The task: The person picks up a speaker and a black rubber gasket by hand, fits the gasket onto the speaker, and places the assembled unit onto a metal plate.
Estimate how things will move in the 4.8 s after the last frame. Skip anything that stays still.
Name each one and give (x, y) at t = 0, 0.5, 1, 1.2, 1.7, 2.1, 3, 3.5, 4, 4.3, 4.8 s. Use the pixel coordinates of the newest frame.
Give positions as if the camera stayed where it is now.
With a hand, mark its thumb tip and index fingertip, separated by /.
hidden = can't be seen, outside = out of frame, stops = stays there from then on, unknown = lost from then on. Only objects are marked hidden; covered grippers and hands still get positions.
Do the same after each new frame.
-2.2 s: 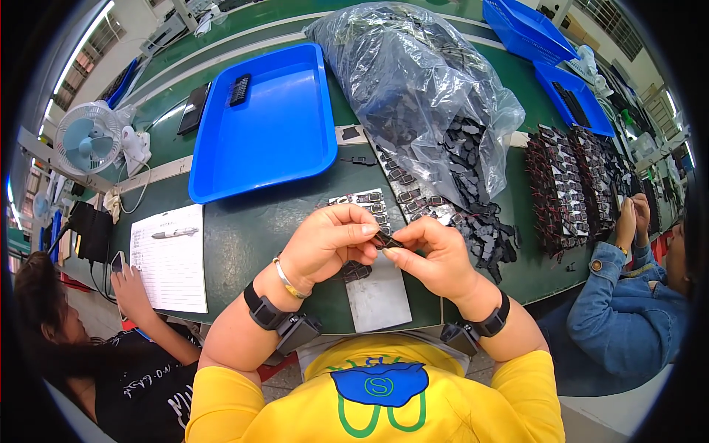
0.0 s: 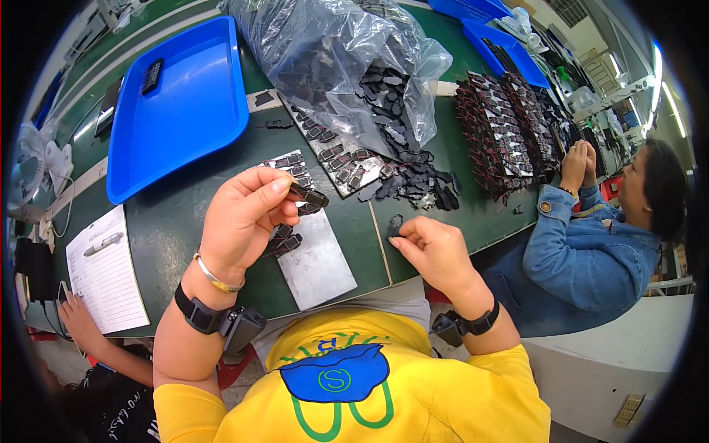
black rubber gasket: (394, 226) (402, 243) (411, 261) (411, 261) (402, 239) (404, 222) (401, 224) (410, 226) (340, 203) (316, 200) (323, 200)
right hand: (403, 245)/(405, 229) (409, 237)/(401, 226) (415, 231)/(405, 219) (424, 247)/(421, 232) (409, 251)/(410, 237) (404, 230)/(406, 219) (406, 229)/(413, 217) (410, 226)/(410, 215) (349, 214)/(347, 192) (326, 207)/(325, 187) (338, 207)/(335, 188)

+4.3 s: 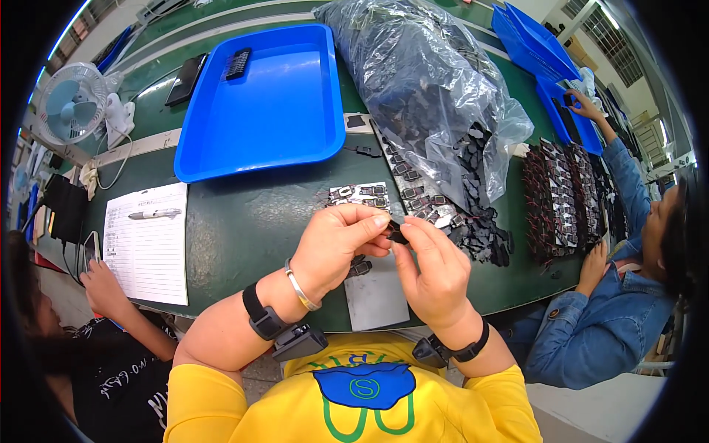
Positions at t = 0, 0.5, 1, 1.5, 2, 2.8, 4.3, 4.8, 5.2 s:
small black speaker with wires: (393, 229) (399, 234) (401, 237) (406, 239) (399, 242) (396, 254) (397, 257) (389, 239) (394, 248)
black rubber gasket: (399, 236) (404, 237) (405, 239) (408, 241) (408, 245) (403, 256) (407, 262) (393, 241) (397, 248)
left hand: (381, 216)/(390, 220) (388, 228)/(396, 228) (391, 231)/(398, 229) (396, 242)/(400, 235) (388, 250)/(389, 235) (382, 258)/(384, 245) (389, 256)/(387, 247) (384, 251)/(387, 235) (393, 259)/(396, 245)
right hand: (403, 243)/(410, 227) (412, 246)/(418, 229) (411, 246)/(417, 230) (414, 246)/(419, 231) (402, 252)/(412, 232) (399, 268)/(410, 248) (401, 267)/(411, 257) (398, 255)/(401, 241) (399, 259)/(405, 250)

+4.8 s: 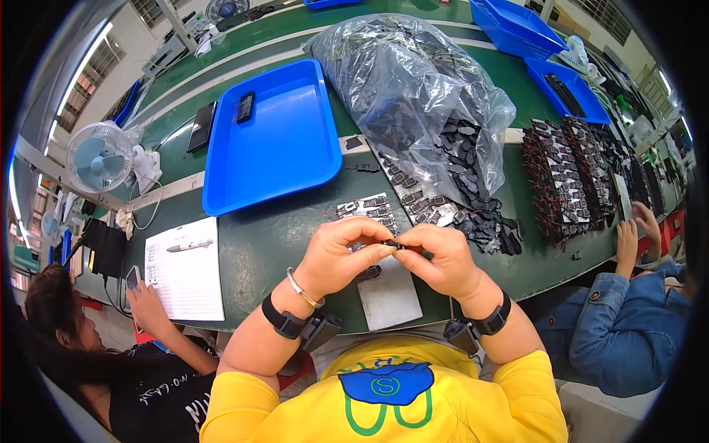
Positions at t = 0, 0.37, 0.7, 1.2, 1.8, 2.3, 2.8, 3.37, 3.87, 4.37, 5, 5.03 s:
small black speaker with wires: (391, 244) (393, 251) (391, 251) (388, 247) (393, 241) (383, 232) (395, 241) (371, 278) (308, 245) (296, 240) stops
black rubber gasket: (394, 245) (395, 251) (393, 251) (390, 247) (394, 242) (384, 232) (396, 241) (371, 279) (310, 244) (297, 240) stops
left hand: (386, 254)/(387, 239) (393, 260)/(394, 247) (392, 260)/(392, 250) (392, 253)/(395, 238) (382, 239)/(384, 232) (366, 220)/(370, 218) (383, 235)/(385, 230) (361, 283)/(363, 274) (300, 247)/(301, 241) (285, 221)/(288, 218) (366, 281)/(370, 269) (367, 282)/(370, 270)
right hand: (400, 257)/(401, 244) (401, 260)/(404, 251) (398, 260)/(404, 251) (400, 253)/(403, 245) (396, 252)/(404, 247) (387, 264)/(393, 245) (395, 252)/(400, 246) (379, 283)/(387, 278) (397, 243)/(400, 239) (401, 238)/(404, 236) (429, 260)/(433, 250) (423, 267)/(425, 255)

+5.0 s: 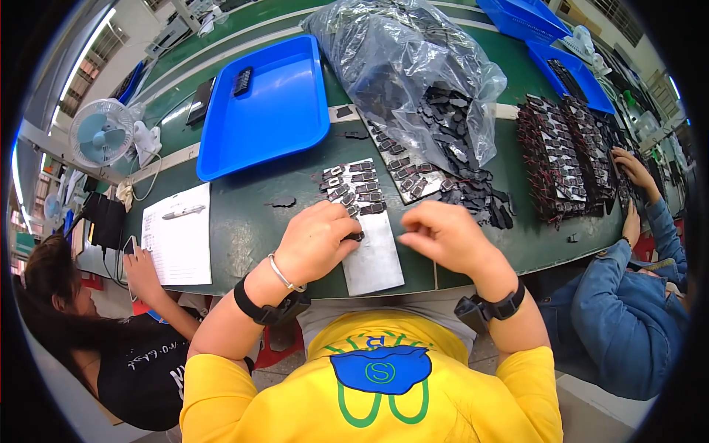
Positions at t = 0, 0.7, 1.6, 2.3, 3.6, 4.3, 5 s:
small black speaker with wires: (372, 208) (371, 224) (392, 184) (391, 190) (392, 184) (389, 186) (386, 187)
small black speaker with wires: (353, 236) (379, 215) stops
left hand: (352, 245)/(356, 233) (330, 209)/(330, 192) (373, 181)/(377, 168) (374, 189)/(378, 180) (377, 186)/(379, 175) (379, 185)/(381, 180) (377, 189)/(378, 182)
right hand: (408, 231)/(412, 220) (379, 232)/(378, 217) (389, 196)/(391, 172) (387, 200)/(392, 178) (389, 196)/(394, 174) (387, 194)/(393, 178) (386, 196)/(391, 181)

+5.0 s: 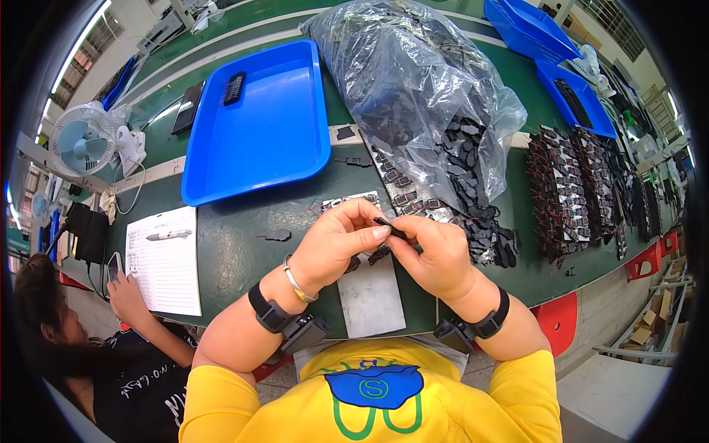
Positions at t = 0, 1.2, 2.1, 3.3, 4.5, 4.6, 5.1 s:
small black speaker with wires: (392, 229) (392, 227) (389, 228) (392, 241) (400, 250) (399, 249) (403, 244)
black rubber gasket: hidden hidden hidden (510, 257) (477, 282) (476, 280) (449, 267)
left hand: (382, 231)/(383, 222) (381, 232)/(385, 221) (367, 213)/(376, 215) (372, 219)/(377, 225) (384, 230)/(389, 235) stops
right hand: (391, 237)/(399, 224) (391, 244)/(397, 228) (391, 242)/(397, 228) (508, 266)/(515, 253) (485, 288)/(486, 277) (482, 285)/(483, 273) (447, 280)/(453, 259)

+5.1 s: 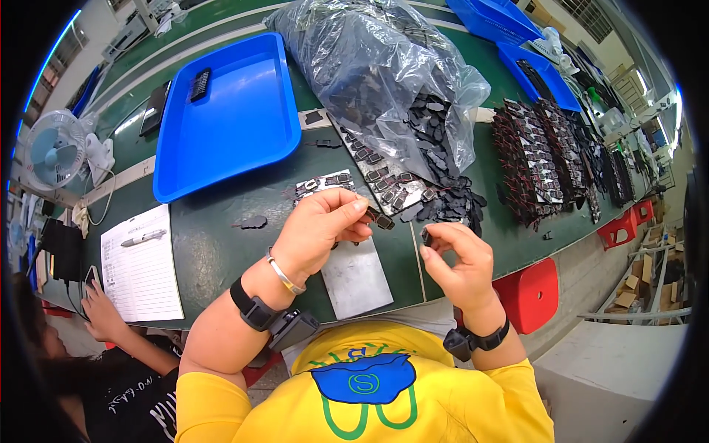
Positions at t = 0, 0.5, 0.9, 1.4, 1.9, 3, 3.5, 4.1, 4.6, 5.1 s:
small black speaker with wires: (379, 218) (383, 231) (385, 236) (395, 237) (398, 241) (395, 241) (389, 240) (388, 243) (389, 250) (384, 251)
black rubber gasket: (428, 237) (409, 233) (410, 239) (411, 247) (409, 248) (398, 244) (393, 243) (391, 244) (397, 253) (393, 256)
left hand: (360, 203)/(365, 207) (373, 213)/(370, 222) (378, 220)/(371, 226) (381, 223)/(373, 227) (383, 229)/(376, 231) (385, 236)/(383, 237) (380, 233)/(387, 238) (388, 253)/(385, 242) (377, 254)/(378, 246) (375, 256)/(373, 244)
right hand: (427, 250)/(431, 228) (407, 246)/(406, 223) (405, 252)/(409, 230) (403, 260)/(413, 237) (401, 259)/(411, 240) (399, 253)/(405, 235) (398, 251)/(402, 235) (398, 250)/(402, 236) (390, 267)/(398, 241) (387, 263)/(401, 251)

